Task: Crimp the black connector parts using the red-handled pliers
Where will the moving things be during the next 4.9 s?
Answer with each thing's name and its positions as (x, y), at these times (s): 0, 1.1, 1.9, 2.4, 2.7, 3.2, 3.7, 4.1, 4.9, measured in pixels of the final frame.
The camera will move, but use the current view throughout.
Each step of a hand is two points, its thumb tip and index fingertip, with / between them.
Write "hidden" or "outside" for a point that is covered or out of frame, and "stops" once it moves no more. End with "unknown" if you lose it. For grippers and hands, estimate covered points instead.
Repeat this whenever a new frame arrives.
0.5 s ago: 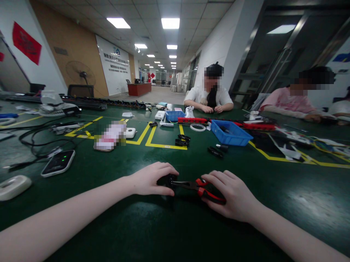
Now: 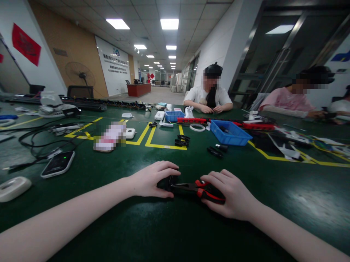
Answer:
red-handled pliers: (199, 189) (199, 188) (199, 187) (199, 186) (199, 184) stops
black connector part: (166, 183) (166, 182) (166, 181) (167, 181) (166, 180) (165, 179) (165, 177) stops
left hand: (171, 197)/(181, 175) (172, 197)/(181, 173) (173, 192)/(180, 171) (173, 191)/(179, 175) (172, 188)/(176, 180) (170, 183)/(175, 179) (171, 180)/(176, 177) stops
right hand: (205, 198)/(200, 181) (205, 196)/(201, 180) (204, 195)/(201, 179) (205, 193)/(201, 176) (205, 190)/(202, 173) (206, 190)/(202, 173) stops

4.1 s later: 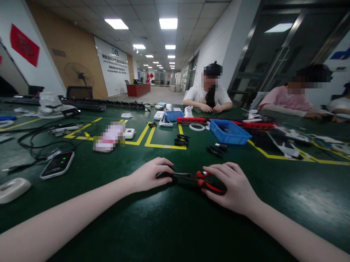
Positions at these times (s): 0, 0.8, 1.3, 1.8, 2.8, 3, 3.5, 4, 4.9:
black connector part: (165, 175) (164, 176) (164, 176) (165, 176) (167, 177) (168, 179) (169, 178) stops

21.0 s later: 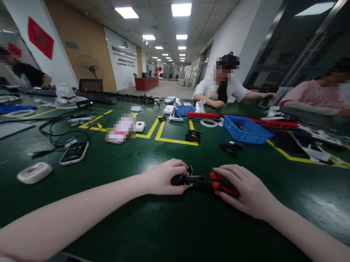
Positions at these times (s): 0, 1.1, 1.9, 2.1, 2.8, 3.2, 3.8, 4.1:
red-handled pliers: (213, 182) (215, 183) (227, 179) (224, 186) (230, 181) (224, 183) stops
black connector part: (182, 179) (184, 180) (186, 178) (186, 180) (186, 183) (188, 187) (188, 182) (188, 184)
left hand: (185, 189)/(188, 181) (188, 191)/(191, 180) (190, 189)/(196, 183) (191, 189)/(196, 184) (189, 189)/(194, 184) (192, 197)/(201, 187) (193, 195)/(196, 185) (197, 200)/(195, 185)
right hand: (219, 189)/(213, 171) (222, 187)/(215, 170) (232, 185)/(229, 169) (232, 189)/(227, 174) (233, 189)/(229, 169) (227, 190)/(224, 172) (224, 192)/(224, 173) (224, 189)/(222, 170)

